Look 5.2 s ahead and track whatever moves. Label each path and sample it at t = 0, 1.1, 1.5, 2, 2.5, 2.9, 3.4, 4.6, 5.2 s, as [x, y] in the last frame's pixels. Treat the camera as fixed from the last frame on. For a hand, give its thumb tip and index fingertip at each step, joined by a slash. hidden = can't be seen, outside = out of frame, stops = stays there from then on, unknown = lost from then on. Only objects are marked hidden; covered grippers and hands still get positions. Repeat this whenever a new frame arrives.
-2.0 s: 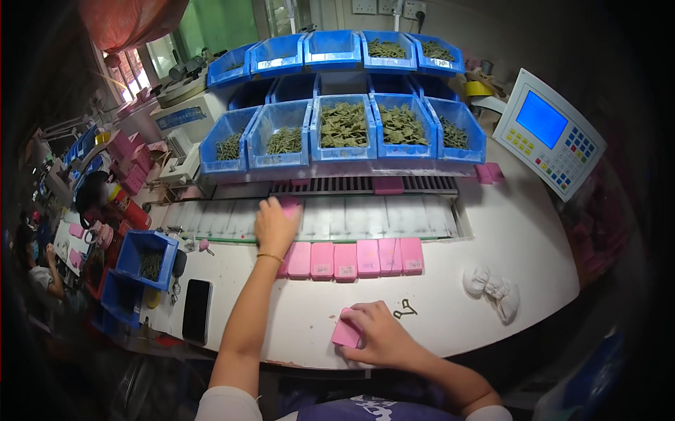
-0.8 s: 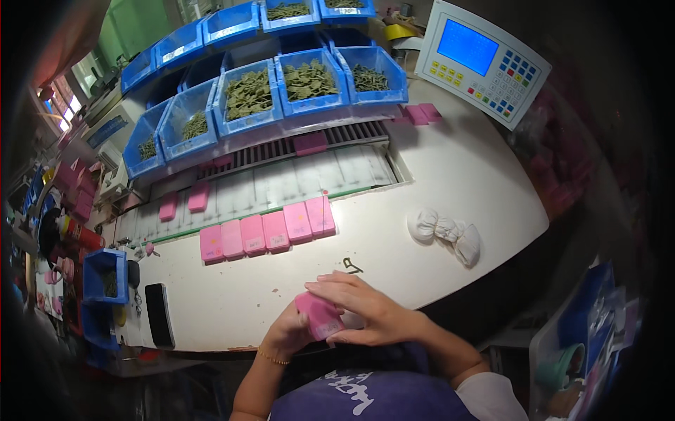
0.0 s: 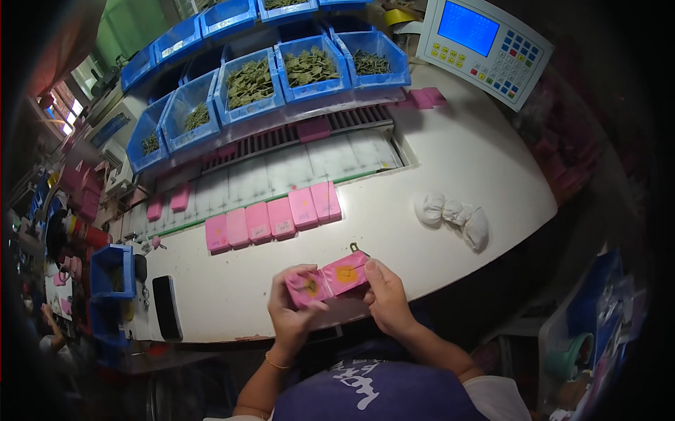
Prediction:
pink rubber mold: [328, 280] [301, 276] [288, 298] [309, 318] [313, 305] [301, 299] [310, 301] [329, 297] [251, 286]
white knotted cloth powder bag: [454, 217] [454, 217] [454, 217] [454, 217] [454, 217] [454, 217] [322, 279] [430, 221] [430, 221]
small green wax casting: [308, 286] [285, 281] [274, 283] [293, 288] [314, 293] [352, 254] stops
left hand: [334, 304]/[303, 268] [281, 283]/[270, 264] [239, 276]/[283, 262] [275, 279]/[318, 286] [295, 275]/[322, 283] [274, 263]/[311, 272] [280, 263]/[314, 265] [331, 293]/[330, 286] [264, 288]/[253, 265]
right hand: [372, 261]/[349, 268] [336, 272]/[341, 238] [317, 326]/[315, 302] [323, 304]/[325, 287] [329, 296]/[324, 285] [416, 231]/[410, 201] [348, 304]/[319, 297] [338, 297]/[335, 285] [335, 229]/[317, 179]

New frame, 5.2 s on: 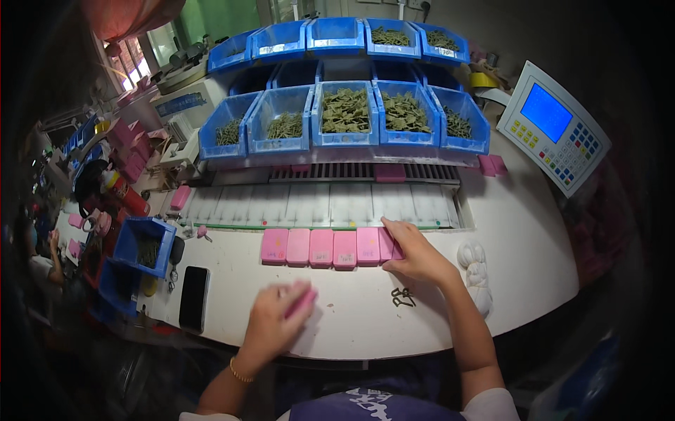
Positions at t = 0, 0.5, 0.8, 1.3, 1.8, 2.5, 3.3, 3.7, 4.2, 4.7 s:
pink rubber mold: [301, 303] [323, 200] stops
pink rubber mold: [390, 244] [396, 259] [384, 305] [377, 291] [376, 309] [371, 312] [374, 309] [345, 318] [347, 323] [350, 321]
thin rubber band: [396, 252] [400, 260] [388, 306] [393, 289] [409, 264] [432, 273] stops
small green wax casting: hidden hidden hidden hidden hidden hidden [363, 312] [338, 299] [367, 317] [393, 287]
left hand: [310, 308]/[305, 284] [352, 238]/[341, 216] [386, 306]/[388, 279] [371, 281]/[376, 280] [377, 311]/[369, 297] [376, 325]/[371, 295] [378, 325]/[362, 297] [310, 284]/[357, 294] [330, 283]/[361, 298] [332, 279]/[359, 288]
right hand: [386, 268]/[383, 218] [399, 282]/[407, 220] [391, 327]/[398, 265] [389, 306]/[397, 291] [408, 272]/[408, 274] [374, 321]/[375, 290] [392, 309]/[393, 282] [357, 352]/[376, 307] [379, 315]/[380, 307] [478, 287]/[483, 255]

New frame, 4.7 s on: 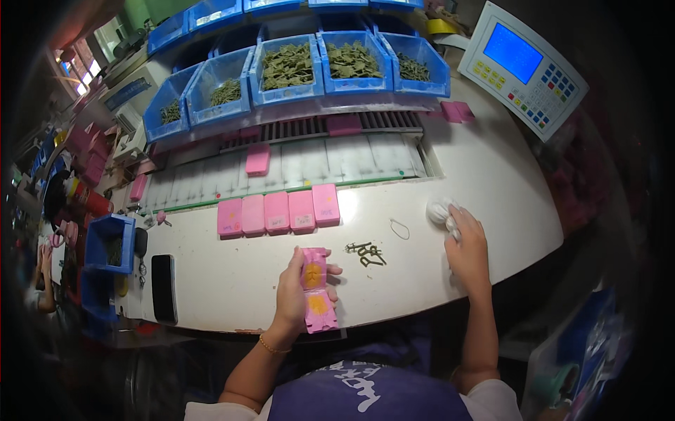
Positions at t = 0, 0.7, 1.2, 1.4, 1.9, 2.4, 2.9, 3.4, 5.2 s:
pink rubber mold: [316, 289] [331, 292] [352, 287] [349, 292] [349, 296] [352, 294] [352, 294] [353, 299] [345, 286]
white knotted cloth powder bag: [451, 226] [349, 307] [467, 242] stops
thin rubber band: [400, 228] [400, 228] [400, 228] [400, 228] [400, 228] [400, 228] [400, 228] [400, 228] [370, 317]
left hand: [291, 247]/[323, 254] [308, 255]/[339, 254] [323, 272]/[348, 271] [354, 301]/[346, 279] [345, 299]/[348, 283] [351, 302]/[352, 285] [349, 305]/[354, 283] [347, 299]/[355, 283] [365, 285]/[353, 270]
right hand: [452, 239]/[454, 205] [372, 333]/[338, 321] [357, 296]/[354, 270] [361, 301]/[354, 279] [366, 304]/[363, 284] [380, 295]/[375, 283] [372, 284]/[363, 275] [364, 286]/[360, 281] [378, 324]/[362, 323]

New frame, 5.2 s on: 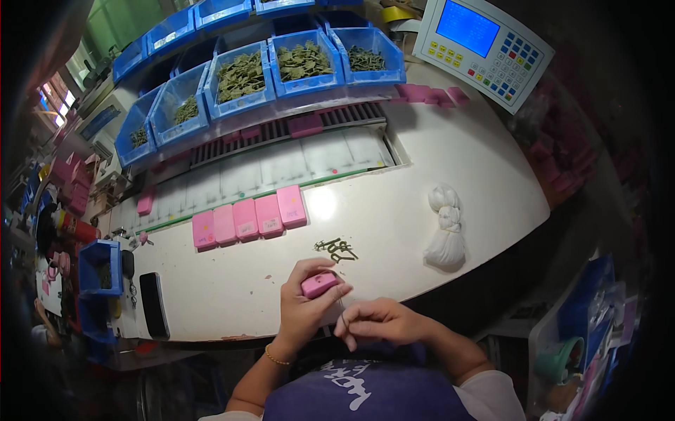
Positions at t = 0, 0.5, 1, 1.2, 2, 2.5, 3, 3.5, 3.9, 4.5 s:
pink rubber mold: [320, 284] [322, 294] [318, 299] [315, 295] [234, 206] [227, 170] stops
pink rubber mold: [291, 206] [291, 206] [291, 206] [291, 206] [291, 206] [291, 206] [291, 279] [303, 293] [306, 297] [300, 300]
thin rubber band: [343, 314] [339, 290] [321, 297] [320, 295] [253, 209] [228, 170] stops
left hand: [340, 282]/[326, 267] [335, 296]/[323, 280] [319, 299]/[297, 278] [305, 290]/[288, 271] [243, 207]/[228, 192] [237, 197]/[225, 190] [304, 298]/[298, 258] [315, 302]/[296, 278] [316, 306]/[300, 283] [313, 307]/[297, 286]
right hand: [355, 320]/[338, 320] [341, 308]/[334, 277] [332, 323]/[326, 306] [346, 308]/[336, 299] [386, 280]/[380, 279] [312, 225]/[300, 181] [310, 311]/[298, 248] [309, 302]/[301, 278] [315, 295]/[306, 299] [307, 305]/[296, 284]

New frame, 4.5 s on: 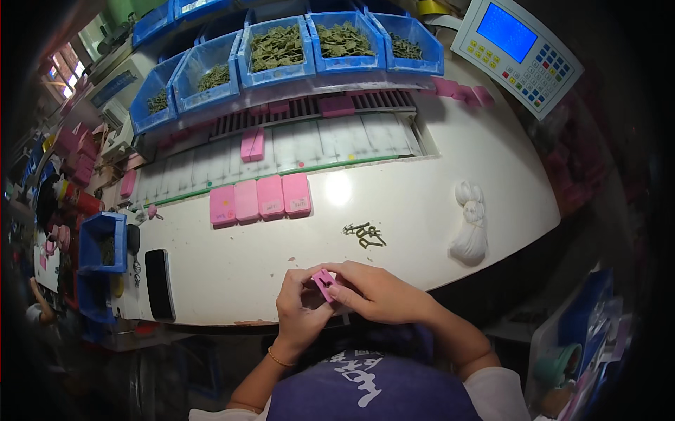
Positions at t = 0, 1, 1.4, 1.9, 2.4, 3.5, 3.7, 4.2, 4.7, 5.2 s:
pink rubber mold: [326, 285] [322, 281] [321, 283] [318, 277] [314, 287] [314, 283] [312, 281] [329, 288] [335, 286] [360, 285]
white knotted cloth powder bag: [469, 222] [469, 222] [469, 222] [469, 222] [469, 222] [469, 222] [444, 235] [358, 274] [363, 298] [456, 225]
green branched wax casting: hidden hidden hidden [292, 271] [307, 267] [347, 233] stops
left hand: [336, 294]/[321, 271] [320, 285]/[316, 283] [309, 282]/[311, 281] [278, 264]/[278, 246] [269, 246]/[320, 253] [310, 230]/[326, 272] [302, 229]/[326, 264] [313, 234]/[340, 259] [314, 237]/[344, 257] [360, 292]/[350, 272]
right hand: [335, 291]/[322, 268] [329, 293]/[319, 256] [332, 295]/[318, 259] [358, 291]/[347, 266] [336, 320]/[332, 299] [358, 229]/[360, 215] [440, 209]/[454, 189] [366, 300]/[336, 286] [399, 316]/[371, 298] [365, 293]/[357, 264]

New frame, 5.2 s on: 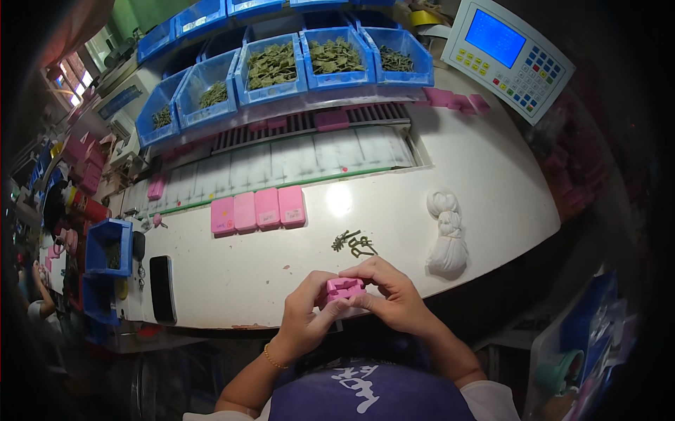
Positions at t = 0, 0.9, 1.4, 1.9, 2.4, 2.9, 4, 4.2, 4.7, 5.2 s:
pink rubber mold: [344, 290] [228, 201] [211, 165] stops
pink rubber mold: [291, 206] [291, 206] [291, 206] [338, 280] [341, 287] [343, 294] [344, 295] [343, 306] [325, 307] [323, 304]
left hand: [348, 298]/[339, 279] [239, 204]/[224, 189] [288, 219]/[270, 182] [336, 316]/[329, 257] [344, 298]/[330, 270] [347, 305]/[343, 269] [323, 303]/[342, 282] [321, 301]/[358, 292] [303, 272]/[332, 286] [298, 266]/[330, 285]
right hand: [352, 299]/[344, 271] [394, 266]/[390, 260] [396, 259]/[392, 250] [338, 302]/[333, 280] [343, 302]/[333, 279] [351, 286]/[338, 266] [347, 279]/[336, 253] [350, 279]/[334, 256] [342, 295]/[335, 274] [357, 270]/[356, 260]

